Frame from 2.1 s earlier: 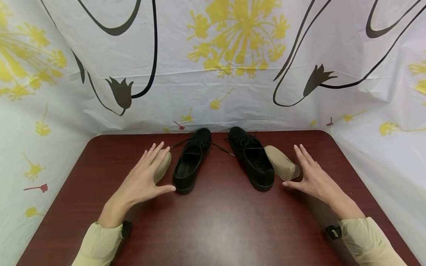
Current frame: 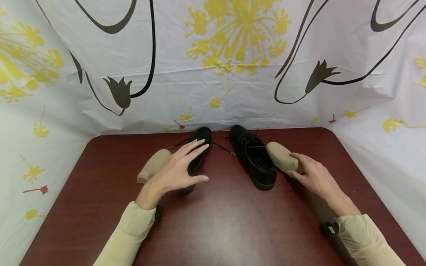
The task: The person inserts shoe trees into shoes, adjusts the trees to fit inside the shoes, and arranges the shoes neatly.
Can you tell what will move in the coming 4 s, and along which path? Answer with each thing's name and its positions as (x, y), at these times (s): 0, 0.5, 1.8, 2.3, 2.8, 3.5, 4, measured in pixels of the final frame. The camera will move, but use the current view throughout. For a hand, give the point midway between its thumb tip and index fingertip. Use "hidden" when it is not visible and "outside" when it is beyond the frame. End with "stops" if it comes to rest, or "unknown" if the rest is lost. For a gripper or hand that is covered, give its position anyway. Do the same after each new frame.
left hand: (213, 162) (221, 160) (236, 158) (246, 160) (249, 160) (250, 157) (250, 156)

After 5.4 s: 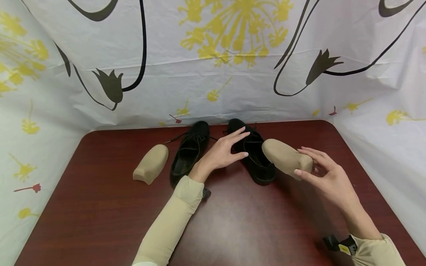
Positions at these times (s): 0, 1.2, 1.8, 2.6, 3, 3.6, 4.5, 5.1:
beige shoe tree: (286, 158) (273, 164) (270, 161) (266, 157) (266, 156) (265, 155) (261, 154) (260, 153)
right hand: (302, 162) (289, 164) (284, 162) (279, 156) (281, 154) (278, 152) (273, 149) (271, 149)

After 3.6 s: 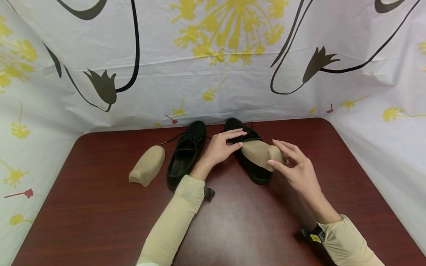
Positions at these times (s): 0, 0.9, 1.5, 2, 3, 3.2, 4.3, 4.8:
beige shoe tree: (262, 155) (259, 153) (257, 153) (257, 153) (256, 150) (255, 150) (253, 149) (252, 148)
right hand: (276, 152) (271, 149) (268, 148) (268, 147) (265, 144) stops

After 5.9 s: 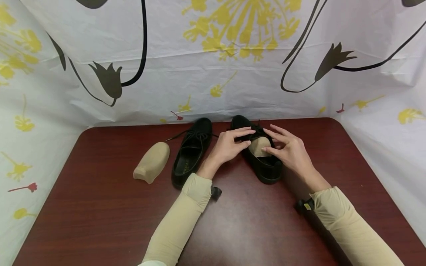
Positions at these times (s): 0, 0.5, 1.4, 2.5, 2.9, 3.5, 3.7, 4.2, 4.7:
beige shoe tree: (259, 146) (258, 146) (258, 146) (259, 146) (260, 146) (264, 146) (265, 146) (269, 146) (277, 146)
black lace-up shoe: (258, 150) (258, 150) (258, 150) (259, 150) (260, 150) (263, 151) (265, 151) (269, 152) (276, 152)
left hand: (257, 137) (257, 136) (256, 137) (257, 137) (257, 137) (260, 136) (261, 135) (264, 136) (273, 135)
right hand: (268, 139) (266, 136) (264, 136) (266, 133) (266, 133) (271, 132) (273, 131) (278, 132) (287, 131)

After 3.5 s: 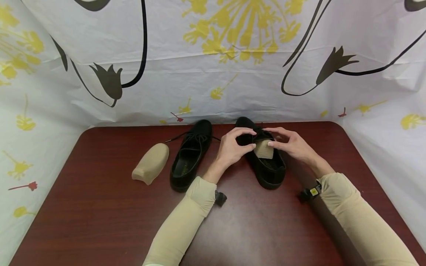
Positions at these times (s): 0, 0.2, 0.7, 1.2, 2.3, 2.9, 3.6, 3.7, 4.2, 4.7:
beige shoe tree: (264, 149) (265, 149) (269, 150) (277, 149) (292, 149) (302, 150) (313, 148) stops
black lace-up shoe: (263, 154) (264, 154) (268, 155) (276, 155) (290, 155) (300, 156) (310, 154) (311, 154) stops
left hand: (260, 139) (260, 138) (263, 139) (273, 138) (287, 139) (297, 140) (308, 137) (309, 137) stops
right hand: (271, 135) (273, 134) (278, 135) (288, 134) (301, 136) (311, 137) (322, 134) (323, 135) (325, 136) (326, 137)

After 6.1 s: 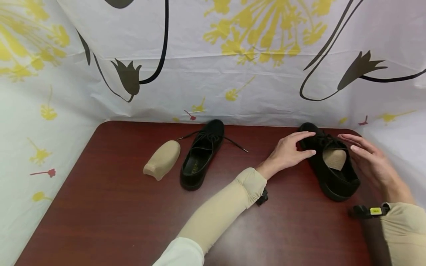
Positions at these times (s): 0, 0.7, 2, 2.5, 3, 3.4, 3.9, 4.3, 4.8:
left hand: (320, 142) (305, 147) (275, 159) (258, 154) (241, 152) (224, 143) (215, 147) (201, 145) (185, 150)
right hand: (352, 141) (346, 139) (313, 143) (296, 142) (281, 143) (270, 143) (258, 143) (248, 143) (240, 143)

